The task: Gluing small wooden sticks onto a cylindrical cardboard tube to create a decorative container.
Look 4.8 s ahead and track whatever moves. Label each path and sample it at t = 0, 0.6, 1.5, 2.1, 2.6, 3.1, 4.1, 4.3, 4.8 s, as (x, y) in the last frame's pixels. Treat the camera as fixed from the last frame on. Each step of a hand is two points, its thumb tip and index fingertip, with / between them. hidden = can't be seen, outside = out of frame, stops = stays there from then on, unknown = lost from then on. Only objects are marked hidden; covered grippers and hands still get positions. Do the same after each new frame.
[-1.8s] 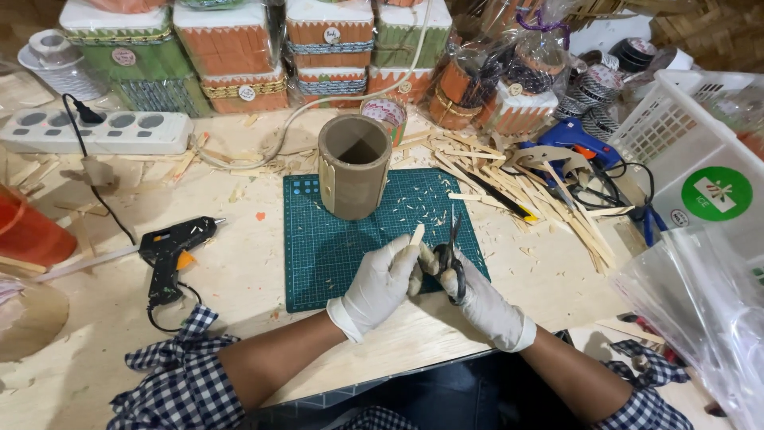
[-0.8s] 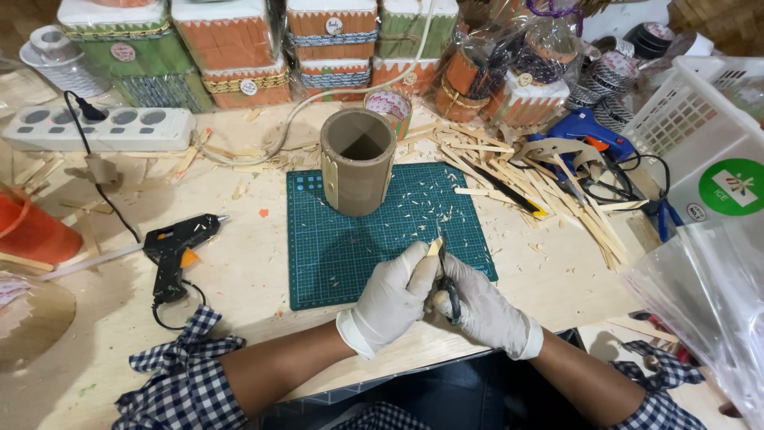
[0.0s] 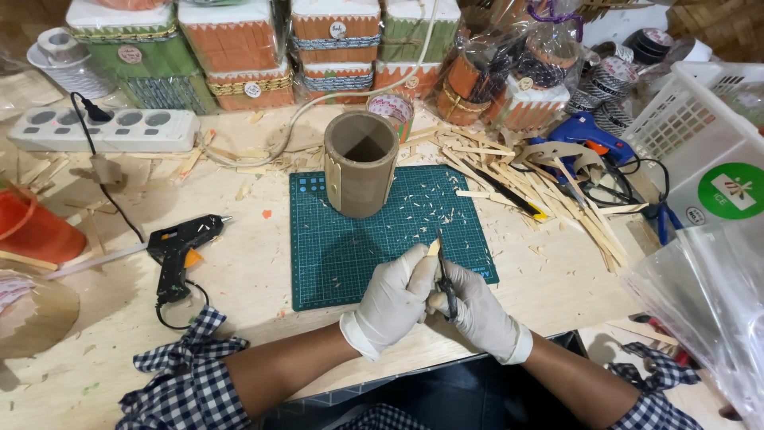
black scissors: (444, 279) (481, 245) (456, 274) (448, 288) (449, 289) (448, 288) stops
flat wooden stick: (431, 253) (440, 263) (411, 251) (433, 254) (436, 258) (434, 257) (428, 245) (437, 252) (437, 250)
left hand: (428, 258)/(434, 281) (433, 269)/(435, 274) (404, 222)/(420, 242) (431, 261)/(429, 276) (432, 265)/(434, 276) (429, 263)/(421, 286) (427, 241)/(433, 267) (438, 256)/(438, 272) (437, 259)/(432, 276)
right hand: (417, 303)/(421, 301) (435, 257)/(446, 256) (430, 297)/(435, 268) (444, 309)/(437, 304) (429, 307)/(430, 298) (437, 307)/(431, 306) (412, 296)/(419, 279) (444, 303)/(434, 294) (440, 302)/(428, 291)

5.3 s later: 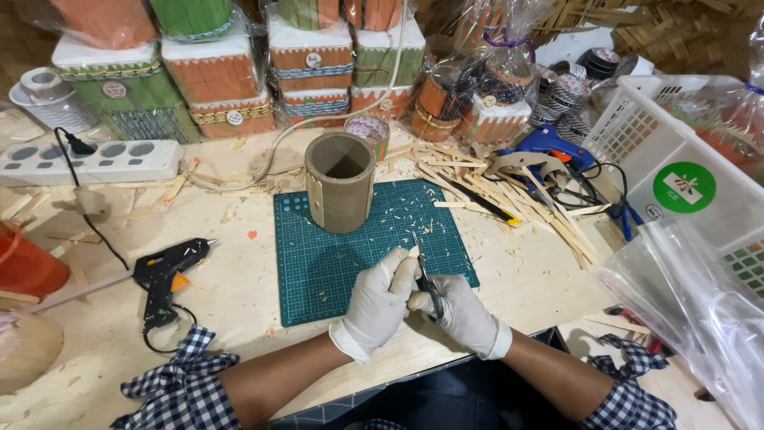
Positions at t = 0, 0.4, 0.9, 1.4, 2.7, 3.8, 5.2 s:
black scissors: (426, 283) (461, 236) (525, 191) (530, 192) (542, 198) (485, 215) (440, 261)
flat wooden stick: (412, 257) (391, 268) (377, 269) (376, 268) (399, 245) (382, 248) (382, 248)
flat wooden stick: hidden hidden hidden hidden hidden (446, 215) (391, 232)
left hand: (411, 262)/(415, 280) (397, 232)/(404, 239) (385, 246)/(372, 242) (380, 262)/(361, 261) (396, 253)/(396, 222) (369, 222)/(379, 211) (391, 234)/(403, 251)
right hand: (410, 300)/(429, 313) (439, 244)/(436, 260) (506, 190)/(514, 188) (505, 186)/(518, 190) (538, 203)/(543, 203) (457, 224)/(464, 217) (416, 284)/(417, 267)

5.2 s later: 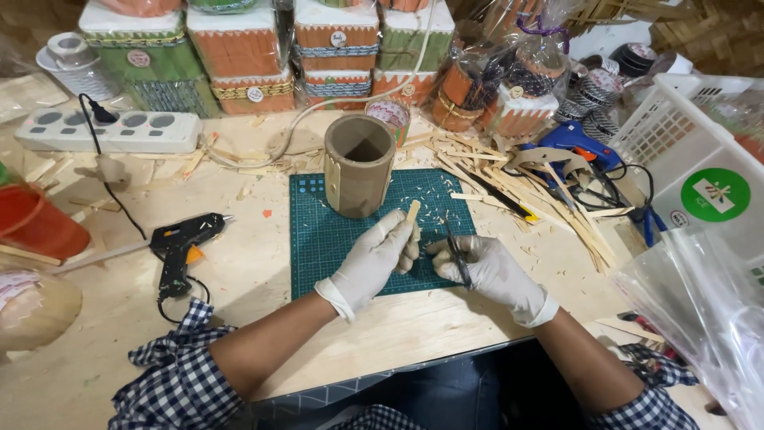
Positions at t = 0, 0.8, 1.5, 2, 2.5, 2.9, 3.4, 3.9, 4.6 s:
black scissors: (456, 253) (446, 274) (447, 281) (448, 281) (446, 282) (441, 278) (441, 273) (447, 271) (445, 282)
flat wooden stick: (409, 221) (431, 257) (432, 265) (433, 262) (429, 265) (426, 259) (424, 252) (425, 247) (429, 253)
left hand: (409, 222)/(420, 241) (440, 260)/(429, 267) (439, 262)/(426, 274) (435, 267)/(431, 279) (432, 266)/(415, 284) (426, 264)/(404, 282) (427, 257)/(404, 278) (428, 252)/(425, 269) (432, 259)/(431, 274)
right hand: (430, 275)/(431, 258) (414, 281)/(420, 273) (418, 294)/(425, 285) (442, 296)/(427, 290) (437, 299)/(422, 287) (416, 300)/(436, 301) (418, 293)/(431, 298) (441, 298)/(417, 295) (443, 300)/(427, 307)

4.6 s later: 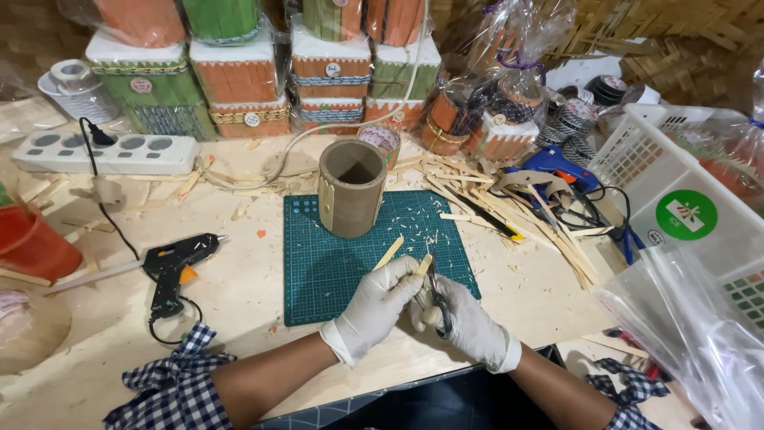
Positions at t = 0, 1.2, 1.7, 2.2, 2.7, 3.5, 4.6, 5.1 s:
black scissors: (437, 299) (437, 278) (434, 286) (434, 294) (430, 289) (436, 292) (486, 245) (489, 247)
flat wooden stick: (421, 271) (402, 247) (421, 269) (414, 291) (409, 294) (412, 291) (340, 274) (358, 263)
left hand: (425, 277)/(423, 291) (397, 242)/(421, 251) (423, 268)/(422, 275) (421, 267)/(420, 273) (417, 268)/(419, 266) (422, 270)/(425, 281) (356, 253)/(354, 241) (362, 275)/(359, 267)
right hand: (435, 315)/(420, 324) (416, 292)/(420, 289) (419, 308)/(417, 290) (414, 310)/(415, 298) (420, 304)/(422, 304) (432, 310)/(426, 305) (490, 263)/(500, 257) (485, 254)/(499, 253)

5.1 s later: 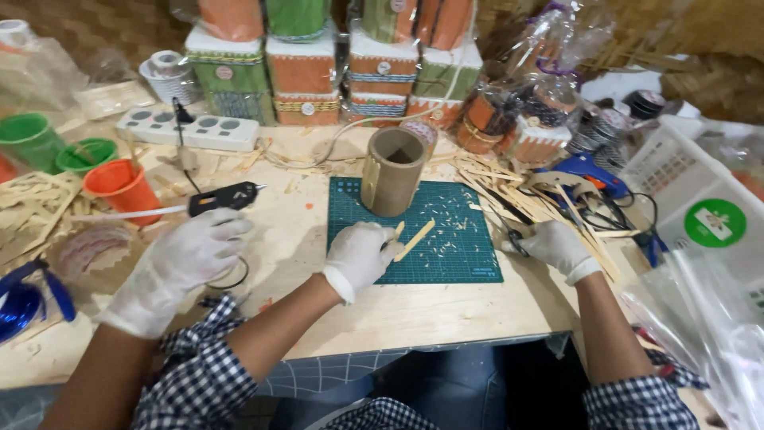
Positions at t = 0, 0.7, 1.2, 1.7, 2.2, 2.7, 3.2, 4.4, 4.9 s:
black scissors: (514, 235) (512, 229) (500, 228) (500, 228) (500, 228) (500, 228) (501, 230) (484, 218) (466, 250)
flat wooden stick: (394, 236) (403, 233) (410, 230) stops
flat wooden stick: hidden hidden hidden hidden (446, 234) (395, 222) (413, 214) (426, 227) (441, 253)
left hand: (397, 246)/(394, 241) (413, 244)/(422, 220) (407, 233)/(411, 225) (406, 230)/(408, 225) (421, 235)/(421, 229) (400, 223)/(405, 230) (418, 221)/(423, 225) (432, 230)/(429, 220) (445, 247)/(449, 253)
right hand: (510, 244)/(523, 245) (517, 241)/(524, 232) (489, 196)/(500, 195) (467, 160)/(475, 160) (460, 206)/(461, 206) (509, 231)/(523, 227) (497, 237)/(509, 233) (465, 241)/(468, 235) (464, 268)/(447, 257)

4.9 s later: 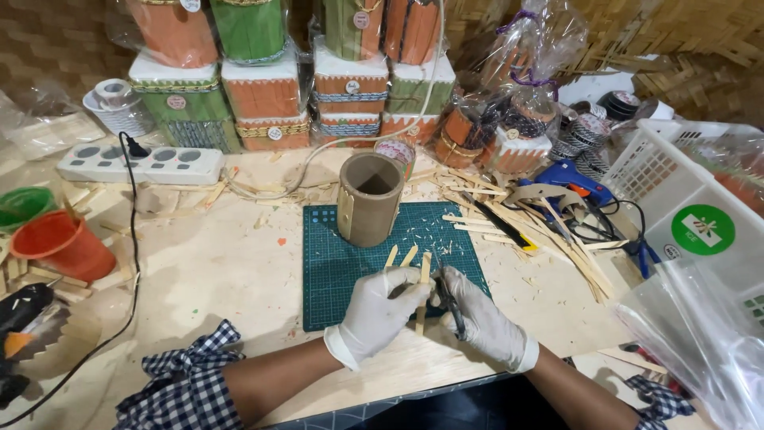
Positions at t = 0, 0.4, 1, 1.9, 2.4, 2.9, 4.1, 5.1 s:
flat wooden stick: (423, 293) (426, 298) (423, 298) (421, 298) (420, 300) (422, 299) (420, 297) (420, 267)
left hand: (426, 286)/(430, 291) (427, 293)/(434, 291) (423, 293)/(431, 293) (424, 291)/(434, 286) (423, 292)/(432, 281) (426, 293)/(435, 282) (423, 295)/(436, 286) (420, 272)/(422, 276)
right hand: (447, 317)/(429, 295) (442, 314)/(409, 281) (449, 309)/(426, 301) (438, 312)/(419, 291) (435, 309)/(419, 298) (434, 310)/(438, 309) (441, 307)/(436, 307) (427, 306)/(417, 293)

